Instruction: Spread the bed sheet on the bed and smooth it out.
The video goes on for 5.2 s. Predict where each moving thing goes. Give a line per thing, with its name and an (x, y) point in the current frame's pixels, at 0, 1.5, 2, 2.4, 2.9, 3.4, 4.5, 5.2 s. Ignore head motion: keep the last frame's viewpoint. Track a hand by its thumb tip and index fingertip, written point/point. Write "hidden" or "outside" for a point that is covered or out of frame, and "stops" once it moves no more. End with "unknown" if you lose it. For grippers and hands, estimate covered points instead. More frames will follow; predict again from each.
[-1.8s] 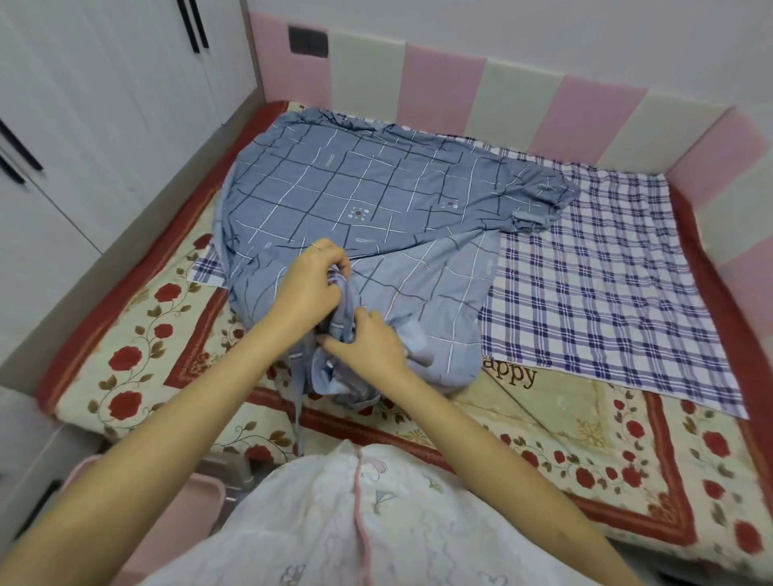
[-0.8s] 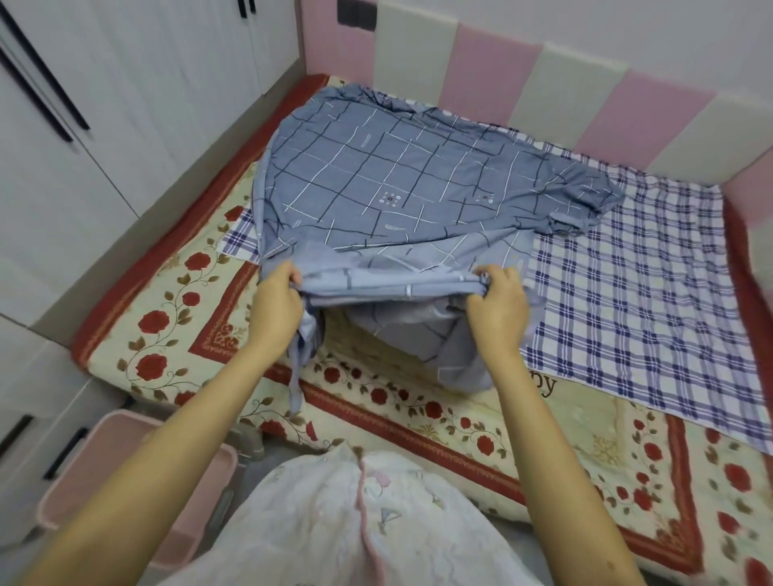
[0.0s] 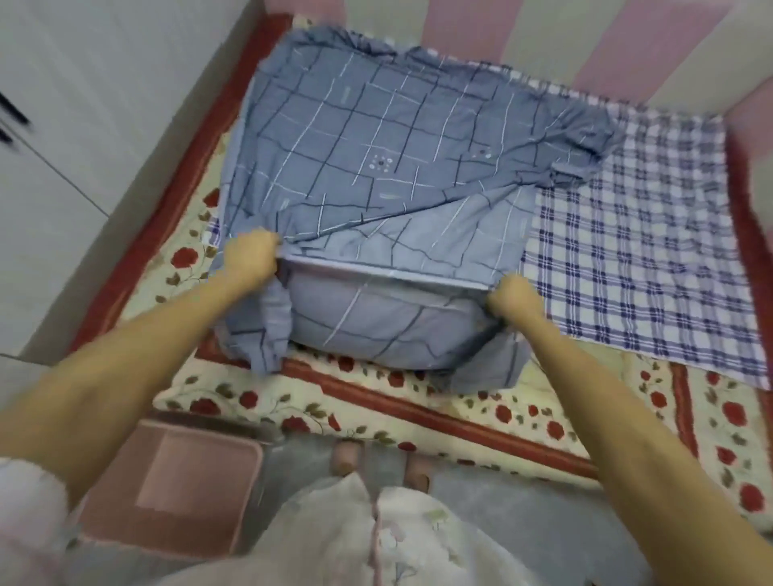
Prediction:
blue grid-patterned bed sheet: (393, 199) (342, 312) (370, 342) (400, 353) (403, 361) (407, 367) (409, 388) (409, 390)
left hand: (261, 243)/(269, 237) (255, 425)/(253, 414) (383, 481)/(384, 456) (417, 438)/(398, 446) (393, 445)/(394, 441) (391, 460)/(389, 457) (396, 464)/(396, 462) (387, 466)/(389, 463)
right hand: (503, 286)/(503, 293) (432, 438)/(428, 406) (498, 465)/(501, 462) (531, 452)/(546, 455) (522, 465)/(526, 467) (539, 473)/(540, 473) (550, 478)/(545, 477) (548, 480)/(543, 479)

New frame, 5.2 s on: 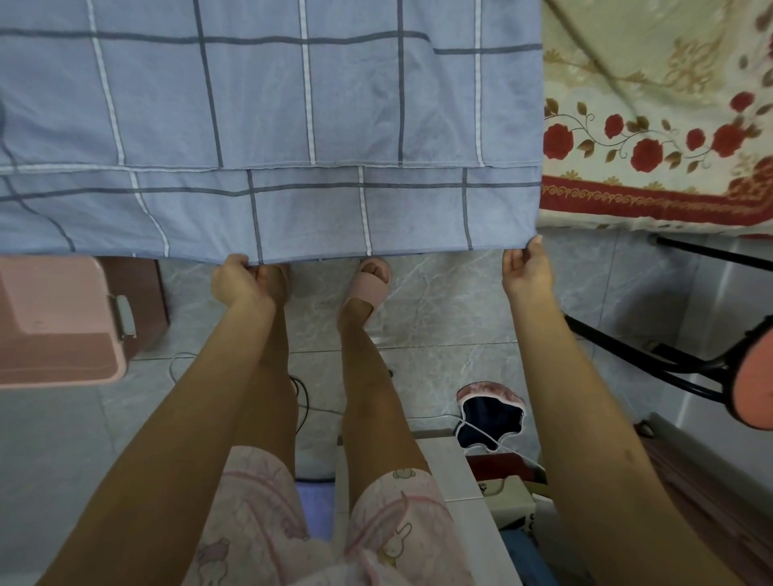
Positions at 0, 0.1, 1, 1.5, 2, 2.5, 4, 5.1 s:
blue grid-patterned bed sheet: (268, 115) (267, 114) (257, 64) (132, 24) outside outside outside outside
left hand: (250, 260)/(247, 257) (249, 260)/(246, 257) (251, 249)/(232, 265) (72, 214)/(20, 193) outside outside outside outside
right hand: (532, 235)/(524, 233) (529, 236)/(524, 236) (525, 236)/(538, 229) (199, 171)/(184, 123) outside outside outside outside

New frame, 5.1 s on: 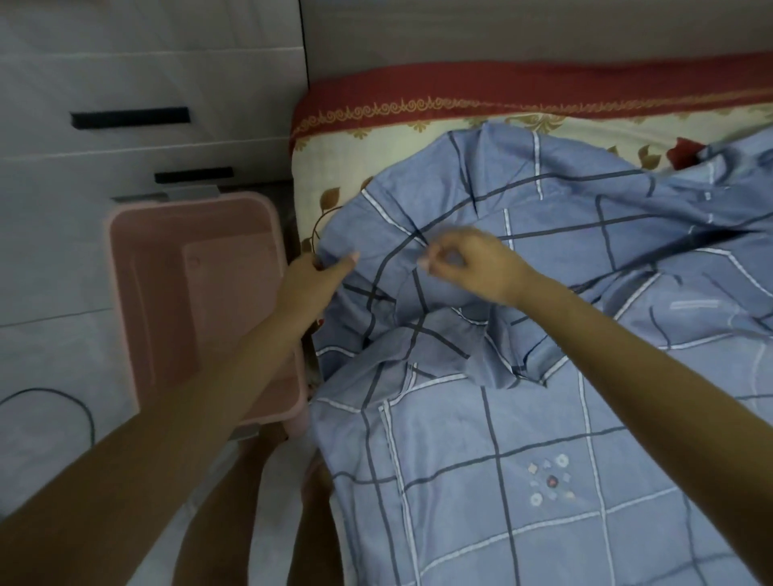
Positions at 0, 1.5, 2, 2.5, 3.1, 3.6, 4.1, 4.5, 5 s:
blue grid-patterned bed sheet: (592, 362) (583, 372) (577, 359) (576, 350) (557, 339) (564, 334) (574, 324) (550, 317) (543, 314)
left hand: (355, 253)/(342, 271) (353, 268)/(340, 267) (339, 246)/(334, 248) (334, 226)/(323, 235) (281, 220)/(289, 218) (348, 219)/(331, 230) (331, 188)/(326, 207) (290, 179)/(286, 192) (322, 189)/(306, 177)
right hand: (419, 264)/(429, 258) (522, 165)/(516, 173) (478, 256)/(498, 279) (503, 266)/(515, 262) (517, 150)/(502, 152) (526, 178)/(529, 168) (544, 126)/(545, 137) (498, 137)/(499, 136) (492, 130)/(487, 125)

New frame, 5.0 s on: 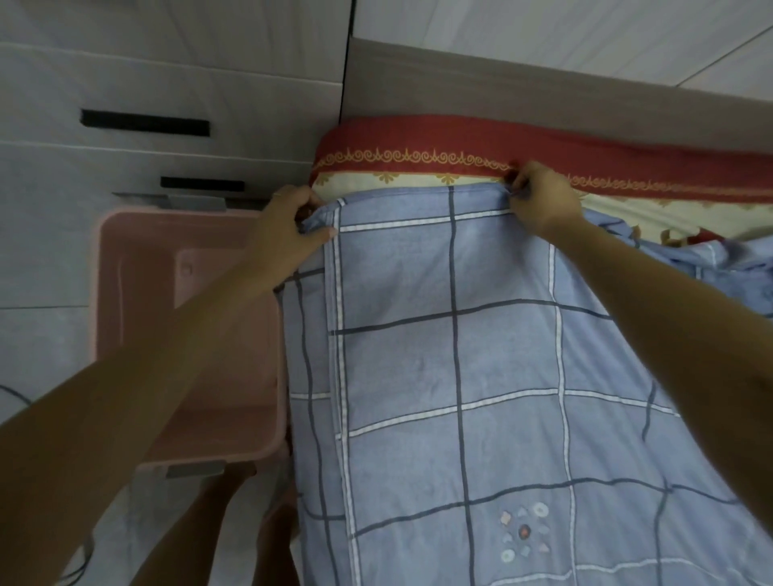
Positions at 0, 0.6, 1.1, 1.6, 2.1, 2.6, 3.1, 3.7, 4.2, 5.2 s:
blue grid-patterned bed sheet: (556, 399) (554, 394) (556, 390) (560, 408) (560, 506) outside outside outside outside outside
left hand: (338, 230)/(323, 216) (346, 229)/(344, 225) (361, 233)/(363, 194) (392, 282)/(394, 216) (325, 493)/(360, 436) outside outside outside outside outside
right hand: (520, 193)/(516, 187) (517, 186)/(510, 181) (435, 237)/(442, 205) (458, 246)/(484, 214) outside outside outside outside outside outside

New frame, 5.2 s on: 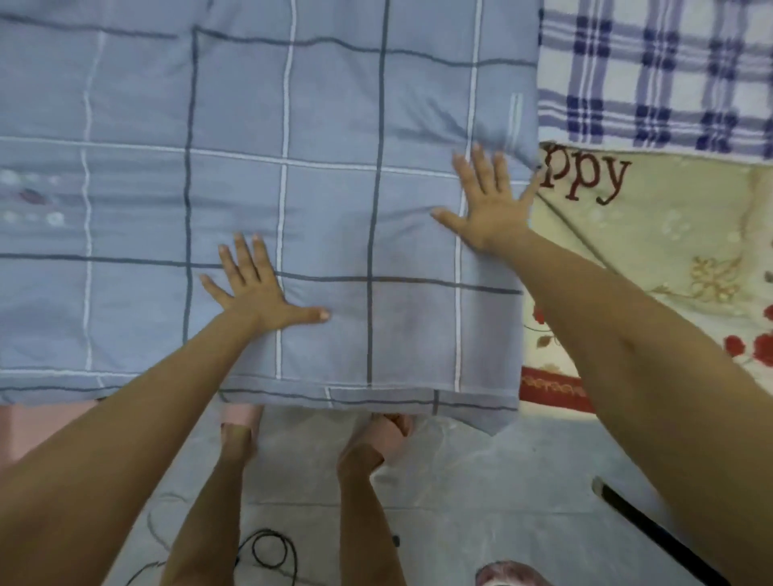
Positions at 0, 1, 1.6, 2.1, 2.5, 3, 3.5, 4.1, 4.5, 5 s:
blue grid-patterned bed sheet: (284, 169) (163, 109) outside outside outside outside outside outside outside outside
left hand: (336, 317)/(252, 233) (306, 328)/(249, 229) outside outside outside outside outside outside outside outside
right hand: (439, 205)/(465, 155) (270, 183)/(257, 142) (8, 128)/(2, 82) outside outside outside outside outside outside outside

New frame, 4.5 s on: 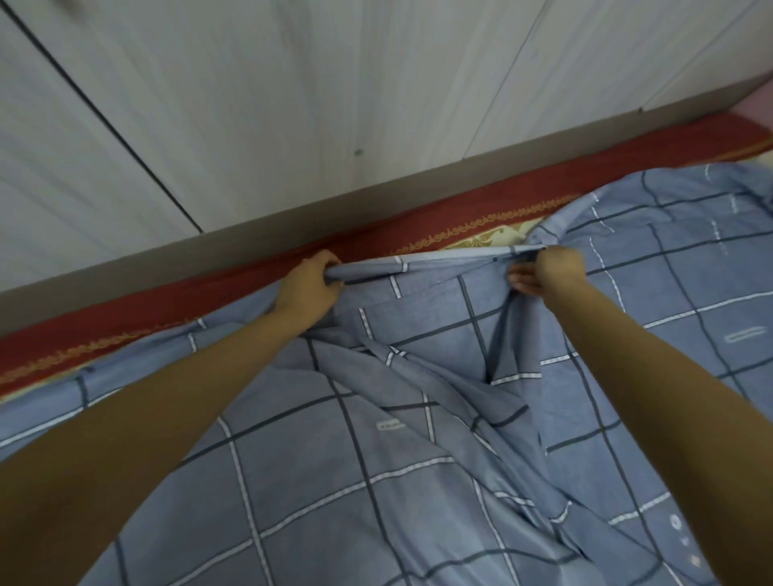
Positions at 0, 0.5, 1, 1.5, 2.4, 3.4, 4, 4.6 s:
blue grid-patterned bed sheet: (465, 399) (453, 385) (435, 390) (385, 407) (366, 411) (365, 439) (350, 454) (330, 465)
left hand: (336, 276)/(337, 268) (364, 296)/(342, 250) (362, 307)/(347, 255) (212, 328)/(208, 328) (241, 378)/(188, 301) (228, 387)/(178, 299) (225, 389)/(195, 321) (149, 341)/(153, 336)
right hand: (548, 254)/(525, 267) (453, 251)/(464, 200) (380, 283)/(409, 247) (370, 305)/(401, 257) (367, 303)/(397, 257) (365, 349)/(371, 337) (381, 345)/(384, 328) (377, 301)/(390, 285)

